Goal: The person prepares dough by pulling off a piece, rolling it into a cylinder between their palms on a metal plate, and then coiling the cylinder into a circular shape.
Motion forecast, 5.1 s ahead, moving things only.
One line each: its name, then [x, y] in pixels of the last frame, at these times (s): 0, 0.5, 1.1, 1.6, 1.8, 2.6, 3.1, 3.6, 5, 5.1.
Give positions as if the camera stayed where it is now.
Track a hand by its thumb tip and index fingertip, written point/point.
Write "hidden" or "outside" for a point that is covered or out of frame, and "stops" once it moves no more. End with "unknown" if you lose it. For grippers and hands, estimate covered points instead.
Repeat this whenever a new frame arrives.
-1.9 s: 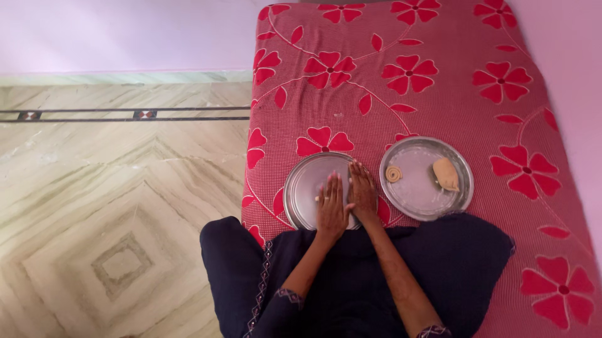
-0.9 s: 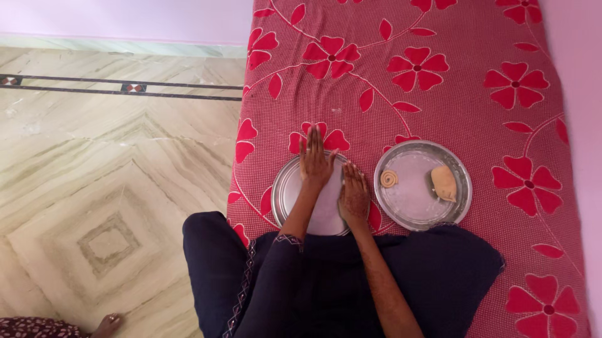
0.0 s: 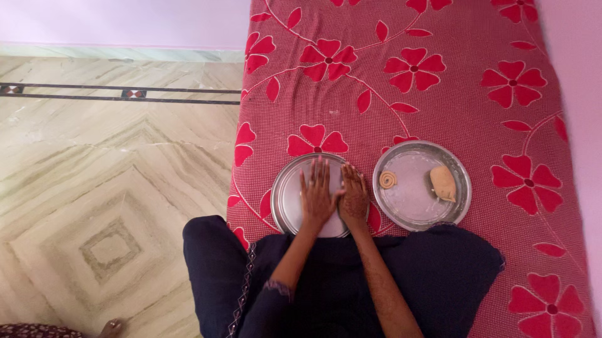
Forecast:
rolled strip of dough: hidden hidden hidden hidden hidden hidden [320, 195] hidden hidden [325, 180]
left hand: [346, 190]/[327, 161] [272, 177]/[265, 156] [277, 187]/[267, 171] [277, 186]/[267, 170] [278, 187]/[269, 170] [281, 187]/[270, 173] [286, 189]/[272, 173] [349, 166]/[349, 142] [341, 174]/[331, 150] [343, 154]/[333, 131]
right hand: [341, 184]/[344, 165] [307, 181]/[312, 159] [301, 204]/[315, 181] [310, 163]/[325, 142] [301, 216]/[311, 194] [302, 190]/[312, 167] [352, 169]/[365, 153] [360, 186]/[366, 172] [354, 190]/[355, 178] [355, 191]/[355, 176]

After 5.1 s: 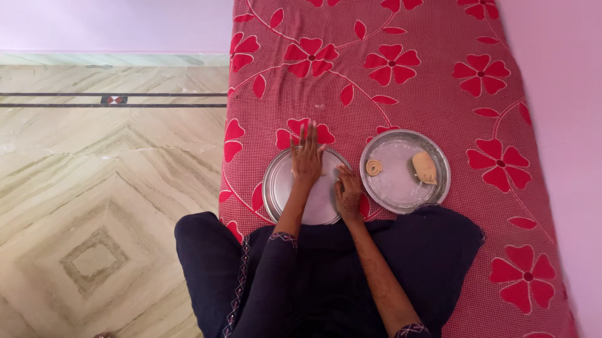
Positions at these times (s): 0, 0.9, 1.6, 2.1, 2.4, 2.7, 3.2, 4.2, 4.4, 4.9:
rolled strip of dough: [309, 173] [305, 181] [311, 185] [311, 172] [309, 193] [309, 175] [309, 199] [310, 197] [307, 193] [313, 210]
left hand: [325, 147]/[315, 124] [327, 168]/[319, 143] [335, 175]/[328, 151] [335, 140]/[324, 119] [337, 187]/[329, 161] [336, 142]/[324, 122] [338, 197]/[327, 170] [281, 187]/[274, 167] [277, 195]/[265, 176] [288, 171]/[283, 158]
right hand: [339, 181]/[338, 167] [339, 180]/[340, 172] [345, 178]/[344, 170] [344, 180]/[345, 170] [344, 180]/[349, 167] [345, 179]/[351, 166] [345, 185]/[356, 167] [310, 184]/[317, 163] [297, 173]/[303, 151] [302, 207]/[307, 184]

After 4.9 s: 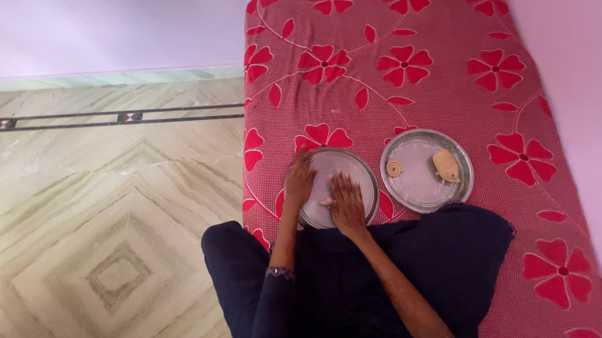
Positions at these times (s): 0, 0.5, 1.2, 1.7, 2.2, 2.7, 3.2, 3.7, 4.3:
rolled strip of dough: [340, 202] [338, 180] [332, 176] [337, 194] [339, 195] [337, 174] [333, 171] [334, 179] [334, 185]
left hand: [311, 165]/[304, 153] [315, 167]/[312, 156] [342, 250]/[337, 238] [332, 237]/[327, 231] [323, 223]/[297, 178] [323, 222]/[298, 174] [323, 221]/[296, 175] [325, 217]/[291, 174] [322, 214]/[293, 174]
right hand: [329, 199]/[332, 176] [328, 154]/[335, 132] [322, 151]/[329, 129] [327, 183]/[328, 162] [325, 189]/[329, 166] [319, 152]/[324, 129] [312, 146]/[317, 123] [306, 173]/[310, 148] [301, 185]/[305, 159]

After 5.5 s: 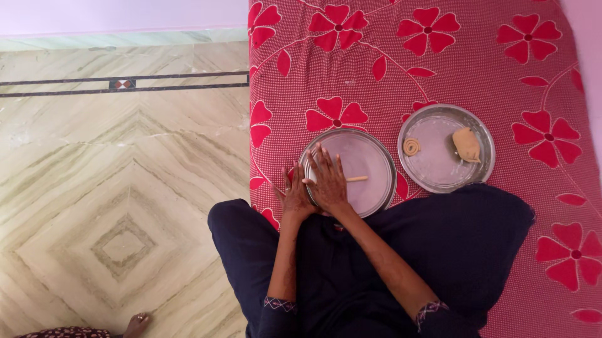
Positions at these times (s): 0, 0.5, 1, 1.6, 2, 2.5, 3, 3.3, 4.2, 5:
rolled strip of dough: [340, 180] [339, 175] [334, 162] [332, 164] [337, 179] [340, 183] [339, 172] [341, 173] [343, 168] [351, 189]
right hand: [302, 177]/[309, 149] [304, 162]/[307, 137] [302, 131]/[309, 108] [297, 134]/[303, 110] [303, 172]/[302, 149] [310, 176]/[311, 152] [315, 150]/[321, 126] [316, 155]/[320, 129] [320, 141]/[327, 116] [329, 183]/[334, 157]

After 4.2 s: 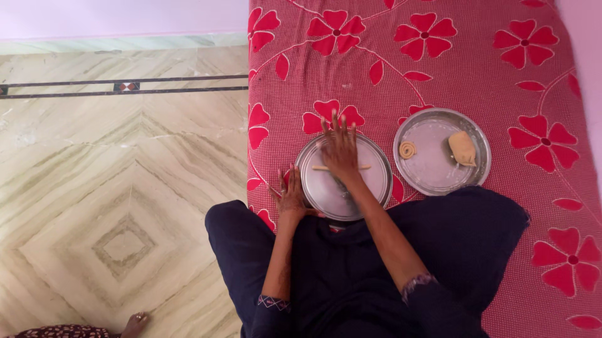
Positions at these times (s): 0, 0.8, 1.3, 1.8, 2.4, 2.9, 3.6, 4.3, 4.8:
rolled strip of dough: [340, 168] [348, 189] [351, 179] [352, 168] [359, 170] [358, 166] [355, 166] [347, 175] [340, 164]
right hand: [317, 142]/[324, 116] [326, 184]/[331, 157] [334, 162]/[341, 138] [343, 138]/[351, 116] [351, 143]/[356, 118] [351, 140]/[357, 115] [339, 137]/[347, 112] [322, 163]/[329, 135] [307, 140]/[314, 113]

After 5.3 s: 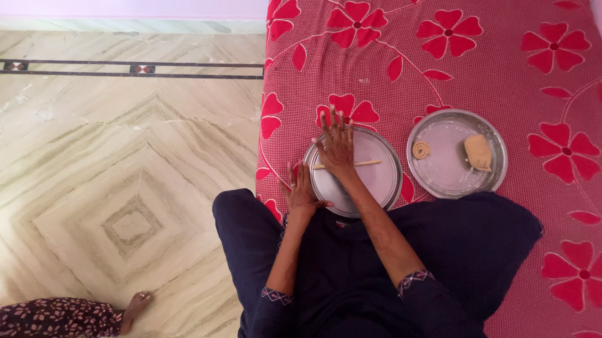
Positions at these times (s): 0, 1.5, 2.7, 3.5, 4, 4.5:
rolled strip of dough: [347, 165] [348, 163] [349, 168] [352, 172] [357, 180] [355, 177]
left hand: [333, 208]/[304, 164] [329, 195]/[300, 163] [355, 146]/[336, 118] [375, 156]/[362, 126] [338, 170]/[326, 145] [331, 180]/[327, 173]
right hand: [312, 140]/[322, 114] [362, 120]/[373, 92] [371, 198]/[371, 187] [391, 179]/[394, 161] [387, 178]/[385, 169] [390, 175]/[389, 168]

